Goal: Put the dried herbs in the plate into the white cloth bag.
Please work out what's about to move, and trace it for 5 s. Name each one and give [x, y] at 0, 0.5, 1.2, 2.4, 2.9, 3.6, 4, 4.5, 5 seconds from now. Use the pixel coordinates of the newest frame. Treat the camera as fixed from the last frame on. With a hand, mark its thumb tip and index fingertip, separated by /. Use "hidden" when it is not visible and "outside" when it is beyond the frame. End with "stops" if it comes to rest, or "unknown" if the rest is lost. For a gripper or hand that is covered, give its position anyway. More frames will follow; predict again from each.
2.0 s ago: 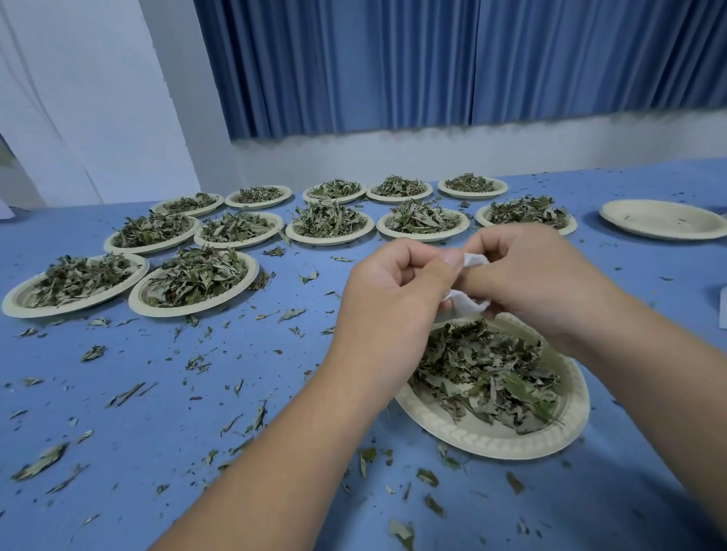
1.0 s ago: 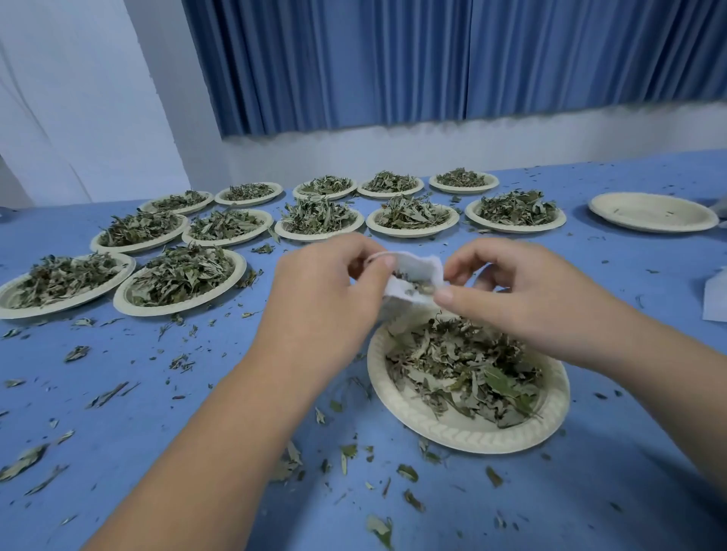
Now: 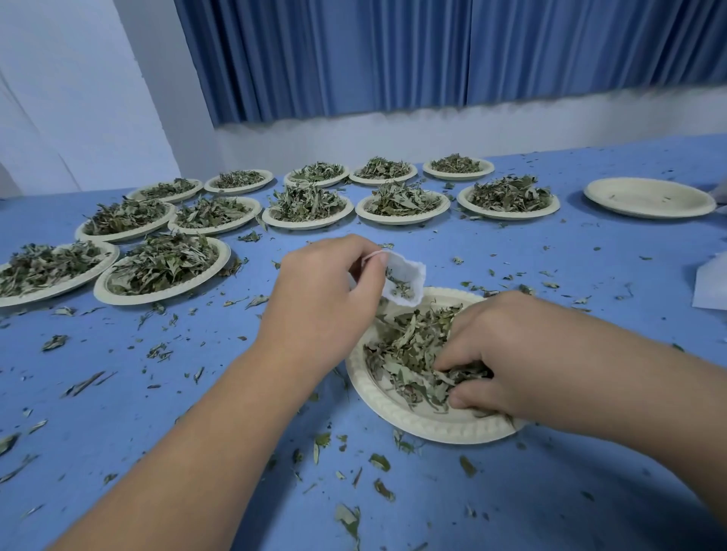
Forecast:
white cloth drawstring bag: [400, 279] [402, 277] [408, 282] [427, 284] [426, 299] [427, 302] [435, 296] [426, 285] [426, 293]
handful of dried herbs: [466, 373] [475, 327] [462, 290] [454, 293] [443, 281] [446, 283] [463, 293] [443, 276] [444, 270]
left hand: [380, 251]/[384, 265] [381, 253]/[389, 254] [396, 257]/[404, 263] [428, 257]/[436, 271] [428, 253]/[436, 268] [431, 256]/[439, 271] [448, 263]/[451, 272] [432, 253]/[437, 268] [429, 254]/[435, 269]
right hand: [435, 401]/[450, 376] [451, 351]/[442, 339] [444, 301]/[436, 290] [426, 313]/[417, 291] [430, 284]/[466, 318] [430, 283]/[441, 300] [440, 281]/[440, 301] [433, 276]/[423, 264] [433, 275]/[436, 267]

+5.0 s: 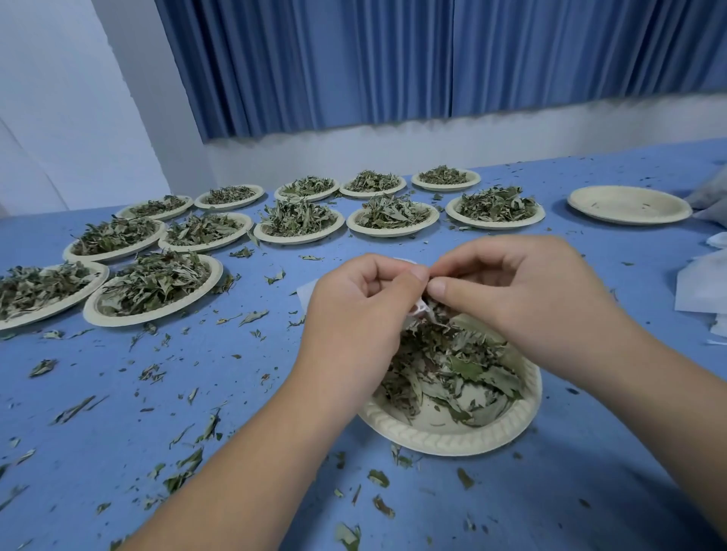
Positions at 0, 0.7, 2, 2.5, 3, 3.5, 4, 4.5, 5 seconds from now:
white cloth drawstring bag: [418, 307] [414, 300] [400, 281] [406, 291] [418, 299] [408, 291] [420, 300] [416, 298] [416, 288]
handful of dried herbs: [435, 283] [436, 275] [430, 276] [431, 266] [448, 287] [417, 275] hidden hidden hidden
left hand: [420, 268]/[426, 283] [417, 266]/[423, 284] [389, 255]/[396, 269] [405, 258]/[410, 275] [418, 261]/[426, 276] [408, 256]/[415, 270] [423, 265]/[431, 282] [416, 266]/[422, 280] [406, 257]/[411, 270]
right hand: [424, 289]/[427, 281] [416, 295]/[428, 258] [405, 309]/[419, 253] [422, 275]/[423, 255] [422, 292]/[412, 283] [421, 276]/[408, 263] [419, 281]/[442, 274] [419, 295]/[420, 253] [398, 285]/[387, 270]

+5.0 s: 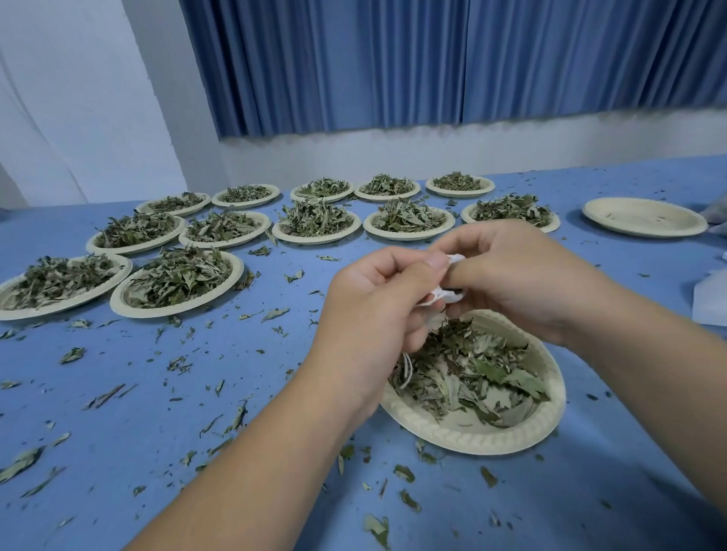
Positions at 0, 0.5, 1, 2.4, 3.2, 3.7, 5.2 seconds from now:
white cloth drawstring bag: [444, 291] [423, 277] [434, 298] [351, 252] [362, 260] [365, 264] hidden
handful of dried herbs: [437, 364] [437, 364] [437, 364] [419, 355] [411, 371] [411, 373] [444, 298]
left hand: [437, 260]/[442, 273] [410, 246]/[417, 264] [430, 257]/[439, 272] [325, 213]/[336, 232] [340, 223]/[348, 238] [343, 228]/[351, 240] [421, 278]/[426, 292]
right hand: [425, 288]/[416, 273] [436, 274]/[402, 267] [419, 287]/[417, 289] [377, 378]/[390, 336] [377, 383]/[368, 348] [387, 371]/[391, 371] [415, 299]/[423, 277]

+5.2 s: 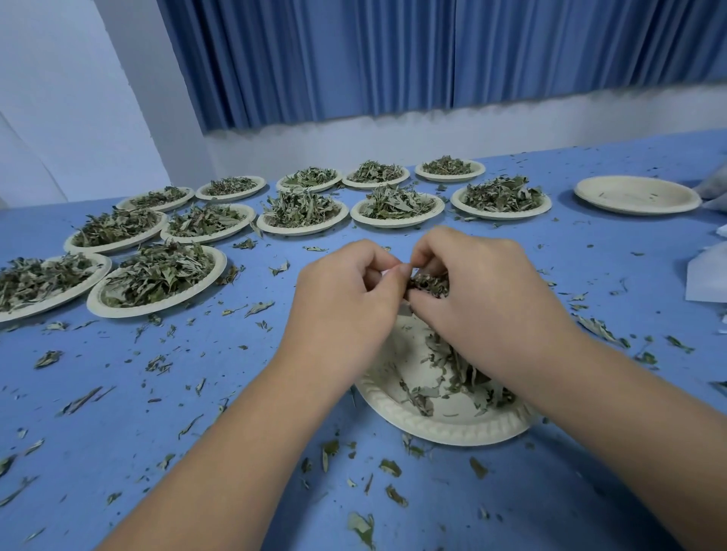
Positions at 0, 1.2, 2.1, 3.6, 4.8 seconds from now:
white cloth drawstring bag: hidden [398, 297] [393, 293] [385, 274] [405, 273]
handful of dried herbs: [429, 284] [427, 276] [403, 276] [397, 265] [409, 256]
left hand: [405, 264]/[410, 279] [396, 254]/[402, 269] [391, 252]/[397, 265] [369, 238]/[371, 260] [397, 243]/[404, 257]
right hand: [400, 286]/[407, 263] [397, 284]/[404, 267] [393, 280]/[393, 267] [401, 289]/[410, 256] [397, 279]/[385, 255]

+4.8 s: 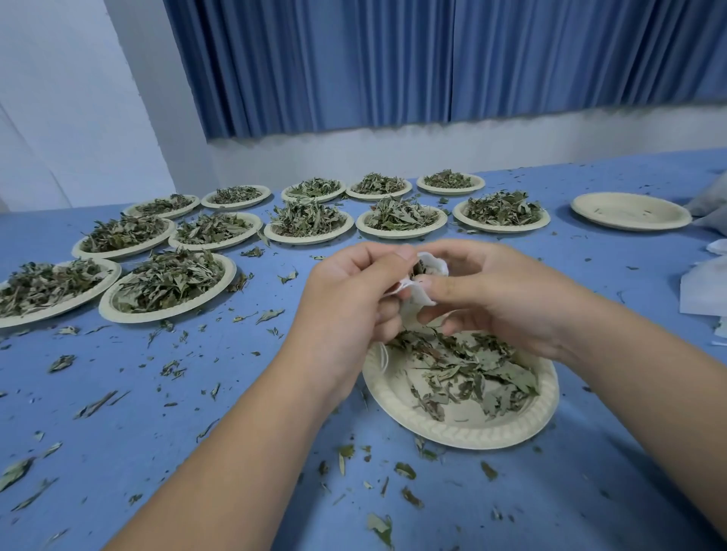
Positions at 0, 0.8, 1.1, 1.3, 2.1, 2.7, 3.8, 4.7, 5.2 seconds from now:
white cloth drawstring bag: [419, 284] [392, 284] [385, 284] [396, 287] [402, 273] [350, 265] [354, 265] [391, 259] [426, 296]
handful of dried herbs: [445, 354] [445, 354] [445, 354] [445, 354] [445, 354] [436, 368] [423, 370] [465, 284] [463, 287]
left hand: [412, 255]/[421, 268] [381, 245]/[388, 257] [376, 244]/[390, 255] [391, 246]/[398, 262] [389, 249]/[395, 266] [324, 226]/[329, 235] [331, 228]/[338, 242] [372, 241]/[381, 255] [419, 261]/[424, 279]
right hand: [413, 290]/[398, 266] [387, 262]/[381, 265] [375, 278]/[371, 270] [385, 278]/[374, 269] [388, 271]/[388, 271] [414, 399]/[375, 335] [401, 376]/[396, 364] [440, 302]/[434, 300] [445, 296]/[437, 291]

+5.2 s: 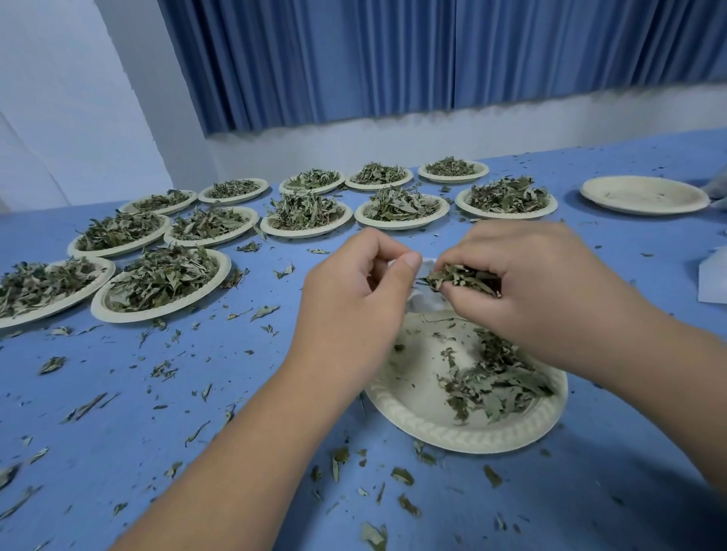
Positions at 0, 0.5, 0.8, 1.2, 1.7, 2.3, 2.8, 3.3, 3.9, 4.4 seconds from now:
white cloth drawstring bag: [423, 290] [431, 301] [417, 296] [422, 296] [424, 296] [420, 294] [418, 291] [419, 292] [438, 282] [438, 283]
handful of dried herbs: [463, 279] [439, 292] [427, 283] [454, 283] [453, 270] [441, 287] [434, 288] [431, 277] [440, 263] [432, 268]
left hand: [415, 252]/[420, 272] [429, 257]/[437, 275] [414, 248]/[419, 265] [418, 252]/[426, 271] [419, 251]/[427, 269] [416, 249]/[424, 268] [416, 249]/[422, 267] [412, 245]/[416, 266] [423, 246]/[429, 267] [422, 244]/[431, 266]
right hand: [444, 290]/[436, 284] [419, 289]/[415, 289] [410, 290]/[415, 294] [425, 286]/[421, 285] [415, 277]/[421, 270] [417, 276]/[417, 272] [423, 272]/[420, 267] [424, 263]/[430, 272] [424, 286]/[416, 272] [430, 274]/[421, 271]

